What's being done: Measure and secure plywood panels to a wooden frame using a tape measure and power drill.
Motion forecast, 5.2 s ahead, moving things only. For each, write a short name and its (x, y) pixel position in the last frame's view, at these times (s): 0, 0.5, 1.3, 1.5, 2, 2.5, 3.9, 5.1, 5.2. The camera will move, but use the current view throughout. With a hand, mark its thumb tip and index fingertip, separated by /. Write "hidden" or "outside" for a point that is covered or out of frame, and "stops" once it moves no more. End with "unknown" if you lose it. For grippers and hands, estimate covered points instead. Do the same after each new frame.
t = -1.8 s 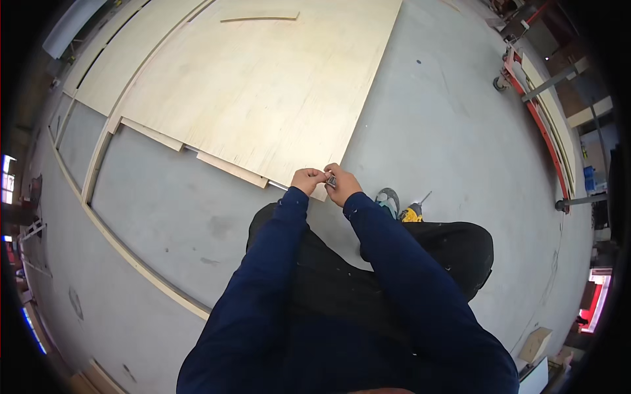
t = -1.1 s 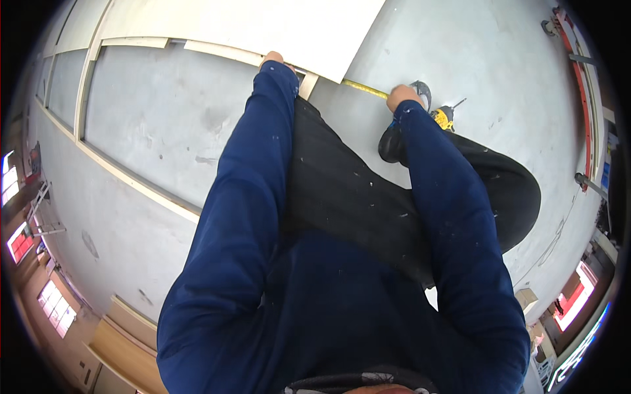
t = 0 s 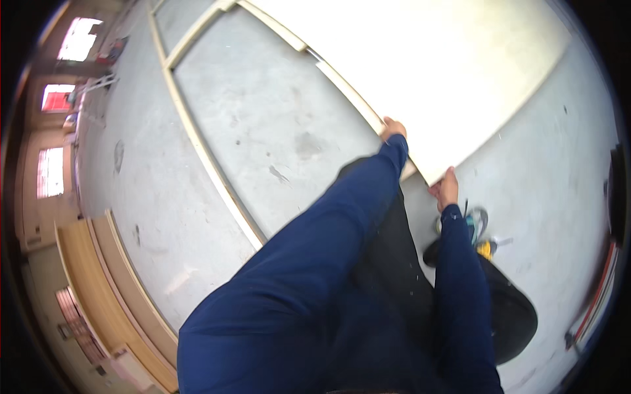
tape measure with yellow blade: (435, 191) hidden hidden hidden hidden hidden (452, 167) (444, 191) (450, 209)
large plywood panel: (434, 54) (412, 21) (414, 23) (417, 25) (415, 21) (415, 20) (370, 56) (316, 52) (342, 79)
left hand: (384, 113)/(391, 131) (380, 107)/(388, 127) (382, 111)/(376, 129) (349, 96)/(334, 114) (357, 86)/(344, 96) (358, 87)/(346, 98) (431, 100)/(423, 95) (341, 90)/(343, 99) (364, 114)/(368, 124)
right hand: (451, 168)/(440, 167) (452, 158)/(437, 158) (442, 156)/(429, 165) (437, 158)/(427, 170) (451, 161)/(437, 154) (451, 162)/(437, 155) (455, 156)/(462, 133) (440, 187)/(443, 191) (446, 204)/(449, 210)

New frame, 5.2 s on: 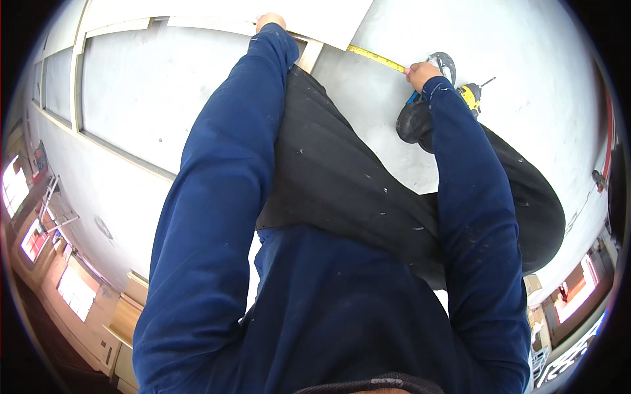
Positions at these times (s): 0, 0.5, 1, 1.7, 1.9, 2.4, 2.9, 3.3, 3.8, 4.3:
tape measure with yellow blade: (411, 72) (392, 69) (386, 75) (360, 65) (357, 66) (358, 66) (375, 65) (375, 62) (371, 60) (372, 58)
large plywood panel: (227, 8) (225, 3) outside outside outside outside outside outside outside (215, 6)
left hand: (265, 24)/(276, 30) (273, 12)/(267, 30) (364, 63)/(368, 72) (359, 59)/(373, 67) (361, 60)/(375, 67) (361, 62)/(376, 66) (360, 55)/(377, 61) (360, 54)/(377, 60) stops
right hand: (403, 68)/(410, 74) (392, 68)/(395, 72) (383, 70)/(385, 75) outside outside outside outside/(358, 6) outside/(354, 8) (352, 3)/(350, 13) (350, 3)/(348, 10)

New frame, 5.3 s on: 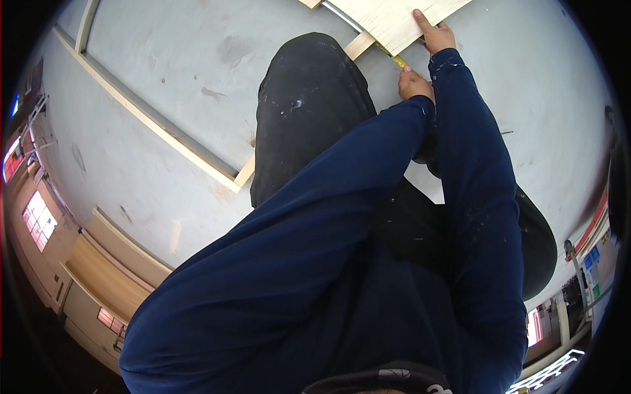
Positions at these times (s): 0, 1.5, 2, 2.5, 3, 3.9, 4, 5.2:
tape measure with yellow blade: (410, 72) (406, 70) (410, 70) (409, 71) (407, 69) (419, 104) stops
large plywood panel: (394, 15) (384, 35) (396, 32) (393, 29) (388, 25) outside outside outside
yellow and black cordless drill: (493, 136) (493, 136) (493, 136) (493, 136) (493, 136) (493, 136) (493, 136) (485, 149)
left hand: (404, 63)/(417, 74) (398, 60)/(411, 75) (401, 61)/(413, 73) (400, 61)/(413, 73) (398, 61)/(412, 73) outside outside outside
right hand: (416, 11)/(423, 16) (414, 5)/(428, 16) (417, 8)/(427, 15) (416, 6)/(425, 14) (415, 6)/(426, 14) (407, 13)/(423, 17) (403, 12)/(422, 17) (464, 149)/(499, 140)

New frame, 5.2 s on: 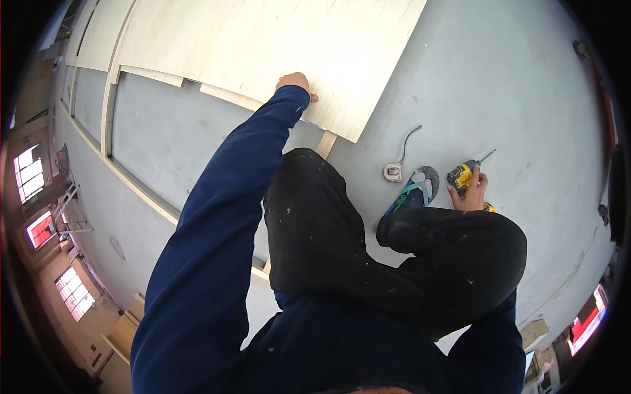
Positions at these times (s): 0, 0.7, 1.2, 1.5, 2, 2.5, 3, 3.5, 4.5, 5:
yellow and black cordless drill: (466, 181) (461, 180) (442, 163) (371, 182) (358, 192) (378, 197) (380, 203) (387, 203) (335, 176) (346, 184)
small dark screw: hidden hidden hidden hidden (321, 140) (341, 122) (340, 124) (328, 135) (332, 148) (340, 131)
left hand: (316, 97)/(295, 90) (300, 115)/(268, 99) (320, 123)/(286, 99) (308, 115)/(314, 123) (328, 116)/(329, 119) (335, 112)/(340, 114) (335, 115)/(337, 120) (324, 124)/(325, 129) (327, 152)/(326, 165) (330, 161)/(331, 166)
right hand: (450, 190)/(478, 165) (460, 196)/(475, 168) (439, 184)/(451, 162) (367, 205)/(380, 169) (347, 214)/(364, 179) (360, 216)/(381, 189) (362, 218)/(380, 195) (369, 217)/(375, 200) (338, 200)/(349, 179) (348, 197)/(359, 185)

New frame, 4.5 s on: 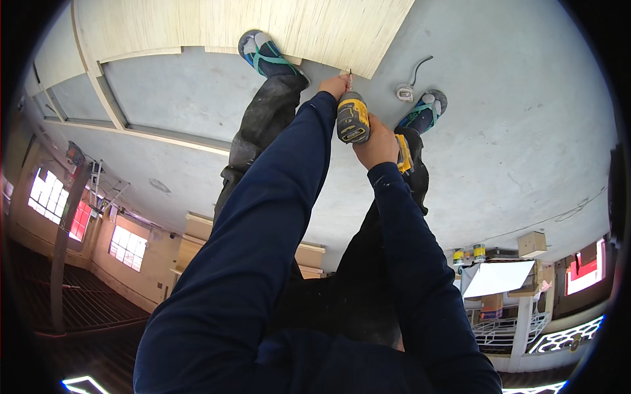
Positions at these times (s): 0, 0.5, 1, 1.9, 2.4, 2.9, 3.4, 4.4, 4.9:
yellow and black cordless drill: (357, 121) (365, 124) (359, 107) (337, 64) outside (306, 17) stops
left hand: (346, 79)/(346, 88) (351, 98)/(352, 98) (366, 103)/(346, 100) (341, 80)/(315, 80) (294, 9)/(254, 28) (201, 137)/(212, 131) (378, 150)/(383, 145) unknown
right hand: (360, 136)/(368, 116) (368, 133)/(376, 121) (363, 123)/(374, 118) (348, 101)/(354, 57) (431, 195)/(438, 184) (427, 247)/(426, 243) (518, 237)/(519, 227) (601, 210)/(600, 202) unknown

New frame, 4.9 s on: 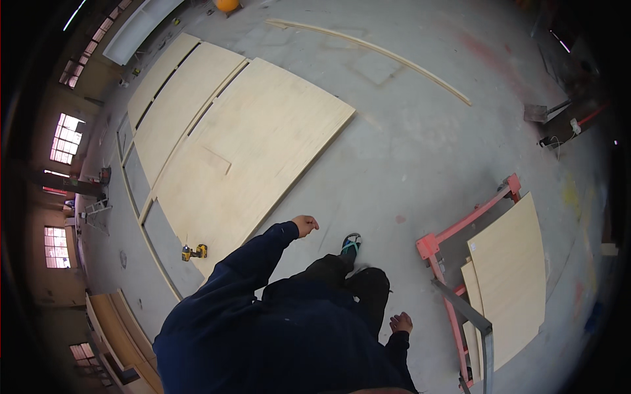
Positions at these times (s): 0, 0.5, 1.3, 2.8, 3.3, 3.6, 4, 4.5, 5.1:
plywood panel with white sticker: (513, 281) (513, 281) (513, 281) (498, 221) (477, 193) (477, 194) (474, 205) (456, 329) outside
left hand: (314, 227)/(316, 229) (329, 182)/(326, 185) (481, 82)/(482, 88) (543, 177)/(535, 173) (538, 168)/(531, 156) (536, 183)/(523, 182) (536, 188)/(524, 188) (543, 223)/(534, 230) (544, 329)/(529, 339)
right hand: (403, 314)/(402, 311) (443, 261)/(439, 258) (475, 223)/(472, 219) (499, 161)/(492, 157) (474, 110)/(459, 101) (471, 101)/(460, 92) (510, 116)/(499, 107) (547, 134)/(527, 132) outside

